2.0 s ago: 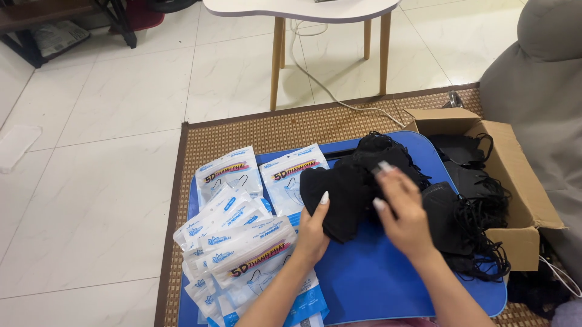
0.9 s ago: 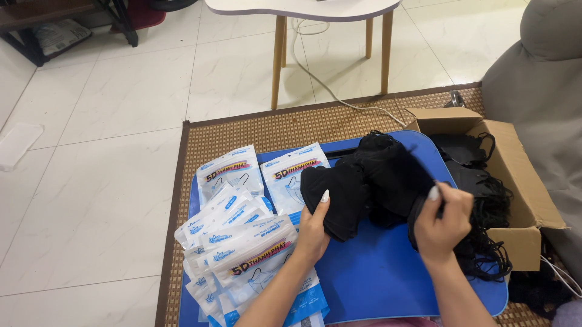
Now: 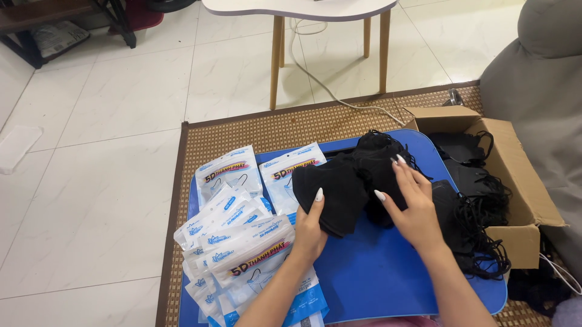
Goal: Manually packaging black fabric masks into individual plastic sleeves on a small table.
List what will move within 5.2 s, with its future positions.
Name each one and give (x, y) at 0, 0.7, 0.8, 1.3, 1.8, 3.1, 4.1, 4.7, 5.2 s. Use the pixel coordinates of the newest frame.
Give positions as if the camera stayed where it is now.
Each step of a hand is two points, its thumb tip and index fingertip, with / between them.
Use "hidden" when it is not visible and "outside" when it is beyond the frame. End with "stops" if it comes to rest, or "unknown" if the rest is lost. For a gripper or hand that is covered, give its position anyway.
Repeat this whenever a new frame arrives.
left hand: (318, 196)/(323, 182) (320, 195)/(324, 180) (320, 195)/(325, 181) (322, 198)/(330, 182) (319, 201)/(334, 186) (322, 199)/(331, 183) (326, 200)/(338, 184) (326, 199)/(337, 183) (324, 198)/(342, 183)
right hand: (378, 192)/(392, 162) (408, 182)/(407, 167) (433, 177)/(438, 166) (338, 203)/(334, 181) (333, 218)/(328, 191) (344, 210)/(338, 188) (341, 212)/(344, 180) (356, 204)/(351, 186) (344, 210)/(339, 185)

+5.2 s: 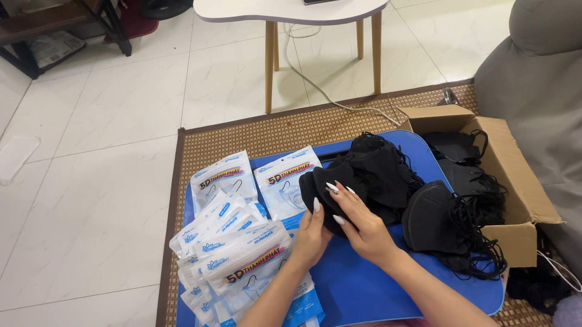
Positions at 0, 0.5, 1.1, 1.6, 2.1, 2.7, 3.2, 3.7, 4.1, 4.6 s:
left hand: (317, 203)/(335, 186) (317, 205)/(334, 189) (326, 207)/(335, 195) (318, 203)/(329, 191) (318, 209)/(333, 193) (319, 214)/(332, 198) (327, 210)/(336, 192) (326, 208)/(329, 187) (310, 202)/(333, 184) (315, 206)/(334, 192)
right hand: (337, 214)/(331, 189) (336, 217)/(335, 189) (341, 214)/(333, 190) (341, 212)/(331, 193) (332, 217)/(333, 185) (326, 225)/(332, 186) (347, 217)/(339, 186) (350, 212)/(338, 192) (343, 213)/(335, 187) (332, 223)/(334, 188)

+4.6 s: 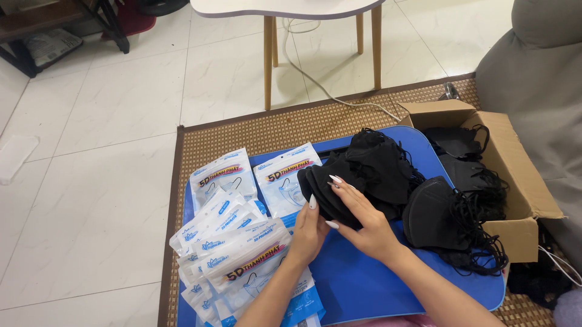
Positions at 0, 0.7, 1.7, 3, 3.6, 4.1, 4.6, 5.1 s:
left hand: (313, 204)/(333, 189) (322, 202)/(328, 183) (321, 202)/(329, 186) (315, 201)/(326, 179) (313, 197)/(326, 183) (304, 199)/(324, 183) (306, 200)/(326, 182) (320, 206)/(324, 189)
right hand: (330, 220)/(333, 185) (399, 193)/(414, 169) (335, 216)/(333, 183) (344, 208)/(337, 182) (371, 200)/(375, 177) (345, 210)/(339, 185) (345, 208)/(344, 179) (332, 221)/(339, 181)

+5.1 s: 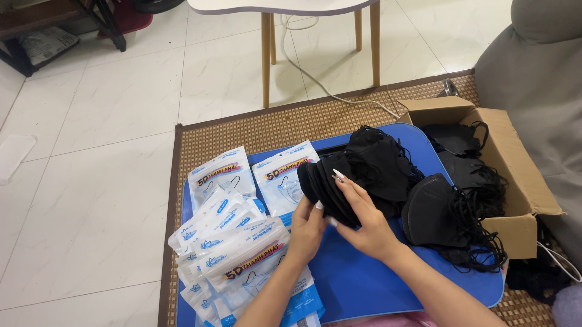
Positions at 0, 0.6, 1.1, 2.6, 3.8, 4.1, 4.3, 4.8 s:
stack of black fabric masks: (331, 189) (330, 188) (332, 188) (318, 184) (329, 193) (330, 196) (332, 196) (334, 188)
left hand: (319, 204)/(324, 188) (319, 200)/(327, 181) (318, 203)/(321, 184) (298, 195)/(303, 172) (328, 213)/(318, 191) (297, 201)/(297, 181) (307, 201)/(300, 177) (324, 204)/(327, 193)
right hand: (331, 219)/(338, 179) (342, 210)/(333, 184) (329, 221)/(337, 182) (357, 190)/(370, 173) (339, 215)/(347, 225) (335, 223)/(346, 233) (336, 221)/(344, 232) (335, 215)/(357, 171)

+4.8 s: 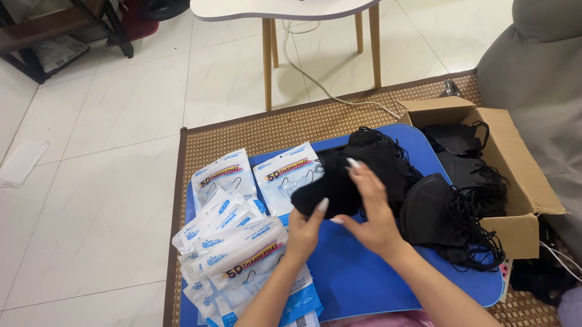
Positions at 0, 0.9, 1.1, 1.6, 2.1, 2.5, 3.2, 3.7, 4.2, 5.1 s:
stack of black fabric masks: (329, 189) (366, 180) (366, 178) (367, 177) (369, 177) (372, 175) (380, 171) (378, 173) (342, 199) (345, 194)
white and blue plastic sleeve: (290, 183) (290, 183) (294, 185) (296, 183) (294, 178) (288, 135) (307, 171) (302, 172) (296, 179) (323, 184)
left hand: (320, 205)/(323, 194) (299, 176)/(300, 163) (294, 188)/(286, 170) (292, 180)/(283, 162) (285, 163)/(287, 159) (276, 133)/(279, 130) (285, 178)/(295, 177) (287, 188)/(297, 186) (291, 192)/(301, 188) (296, 202)/(318, 177)
right hand: (330, 216)/(351, 172) (369, 179)/(366, 163) (369, 179)/(365, 165) (370, 178)/(366, 163) (372, 177)/(368, 164) (377, 177)/(371, 163) (389, 175)/(379, 164) (391, 180)/(378, 164) (350, 206)/(340, 194) (355, 201)/(346, 184)

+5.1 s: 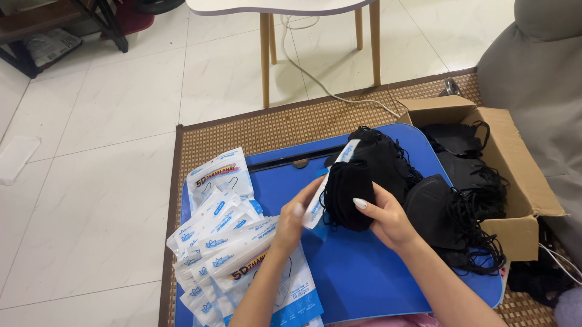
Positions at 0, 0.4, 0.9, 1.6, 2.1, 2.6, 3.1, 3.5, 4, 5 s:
stack of black fabric masks: (349, 195) (352, 189) (364, 182) (359, 196) (339, 203) (341, 203) (342, 203) (343, 202) (340, 206) (337, 203)
white and blue plastic sleeve: (327, 186) (327, 184) (304, 167) (336, 159) (305, 174) (296, 157) (314, 146) (302, 157) (286, 163) (274, 178)
left hand: (300, 205)/(322, 179) (316, 212)/(323, 196) (285, 190)/(294, 173) (296, 195)/(307, 183) (297, 194)/(314, 188) (320, 197)/(293, 170) (314, 202)/(310, 178) (310, 199)/(312, 188) (298, 196)/(300, 196) (297, 195)/(307, 203)
right hand: (360, 204)/(350, 185) (363, 196)/(355, 178) (370, 187)/(362, 172) (365, 212)/(373, 171) (346, 213)/(341, 195) (345, 214)/(344, 206) (347, 215)/(344, 204) (349, 213)/(346, 203) (344, 220)/(349, 196) (347, 214)/(336, 200)

